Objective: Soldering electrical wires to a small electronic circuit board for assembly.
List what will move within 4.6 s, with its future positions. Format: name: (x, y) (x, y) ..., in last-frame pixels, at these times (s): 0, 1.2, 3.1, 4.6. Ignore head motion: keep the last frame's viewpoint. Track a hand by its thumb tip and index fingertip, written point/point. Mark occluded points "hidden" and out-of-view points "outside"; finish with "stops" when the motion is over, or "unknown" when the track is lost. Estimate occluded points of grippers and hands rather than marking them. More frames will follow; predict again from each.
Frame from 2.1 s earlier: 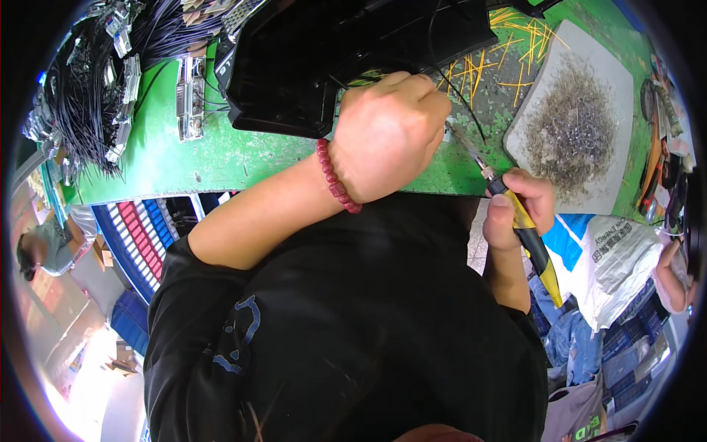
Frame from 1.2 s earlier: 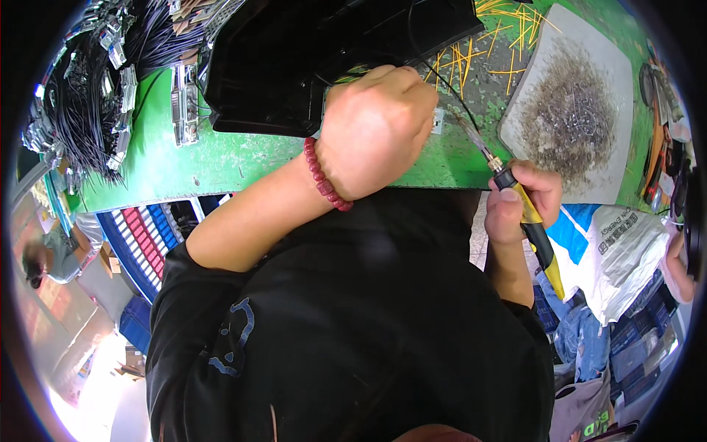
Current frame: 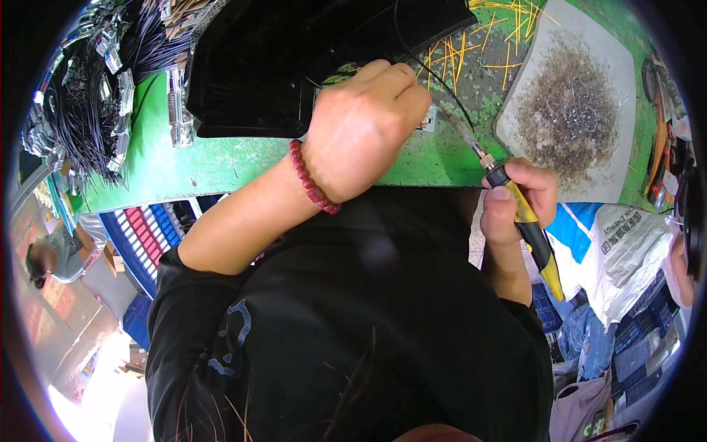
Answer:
yellow and black soldering iron: (517, 207) (517, 202) (521, 190) (471, 174)
right hand: (489, 189)/(509, 169) (490, 175)/(508, 161) (482, 153)/(510, 125) (446, 152)/(439, 138)

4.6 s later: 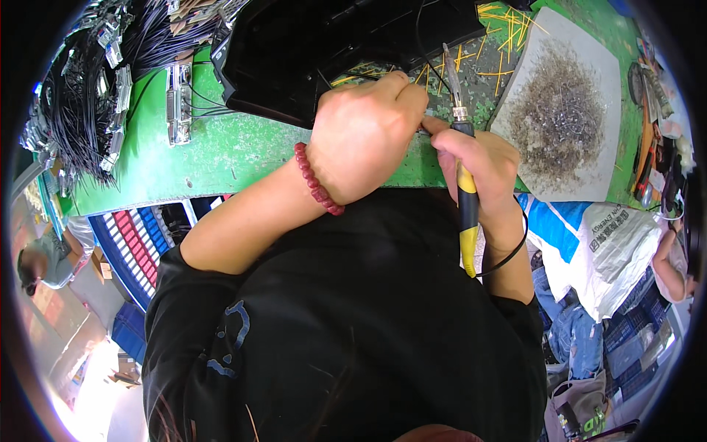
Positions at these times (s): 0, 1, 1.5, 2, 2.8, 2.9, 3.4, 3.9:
yellow and black soldering iron: (465, 175) (583, 218) (578, 209) (568, 212) (503, 204) (508, 208) (513, 186) (504, 176)
right hand: (441, 155)/(435, 140) (575, 191)/(586, 183) (570, 182)/(579, 173) (558, 186)/(566, 176) (473, 183)/(489, 167) (481, 190)/(498, 171) (485, 173)/(518, 144) (463, 145)/(477, 128)

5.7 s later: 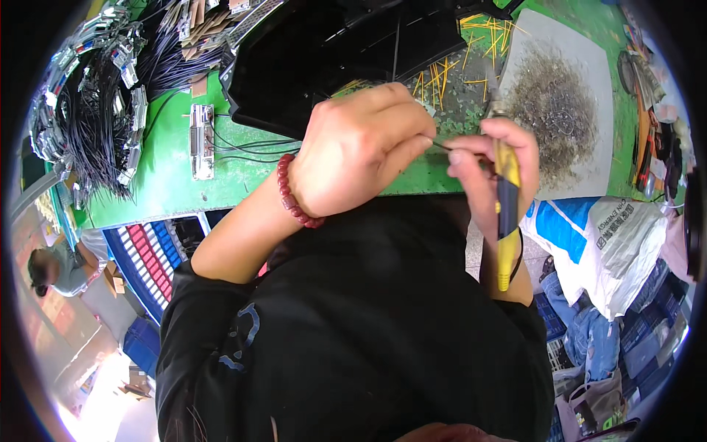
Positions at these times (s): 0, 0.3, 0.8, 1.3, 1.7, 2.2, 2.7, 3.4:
yellow and black soldering iron: (507, 177) (511, 178) (508, 171) (505, 172) (492, 176) (501, 183) (491, 179) (516, 207)
black cable: (395, 64) (382, 67) (378, 65) (380, 64) (384, 69) (383, 71) (384, 68) (384, 61)
left hand: (420, 144)/(428, 132) (422, 145)/(418, 141) (429, 148)/(424, 144) (428, 156)/(422, 151) (426, 158)/(421, 151) (421, 152)/(414, 149) (418, 148)/(414, 143) (417, 122)/(414, 120)
right hand: (446, 157)/(471, 122) (457, 158)/(487, 118) (456, 162)/(494, 117) (453, 165)/(487, 125) (444, 161)/(474, 137) (446, 168)/(475, 135) (450, 158)/(473, 126) (500, 189)/(510, 174)

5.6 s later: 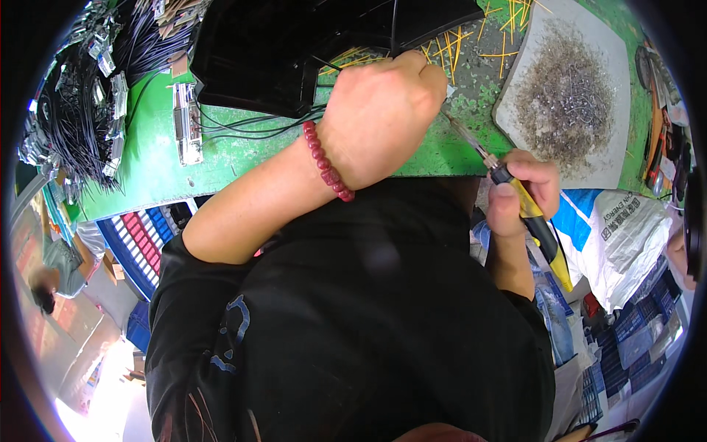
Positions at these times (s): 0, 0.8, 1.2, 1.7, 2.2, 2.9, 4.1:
yellow and black soldering iron: (521, 201) (517, 198) (525, 202) (521, 180) (484, 119) (634, 155) (632, 139)
small circuit board: (449, 93) (448, 93) (448, 93) (448, 93) (445, 89) (571, 39) (584, 41)
black cable: (393, 33) (393, 32) (393, 31) (393, 29) (375, 9) outside (505, 19)
right hand: (496, 187)/(512, 165) (487, 178)/(503, 163) (505, 190)/(518, 169) (494, 139)/(497, 120) (454, 108)/(443, 86) (580, 66)/(655, 79) unknown

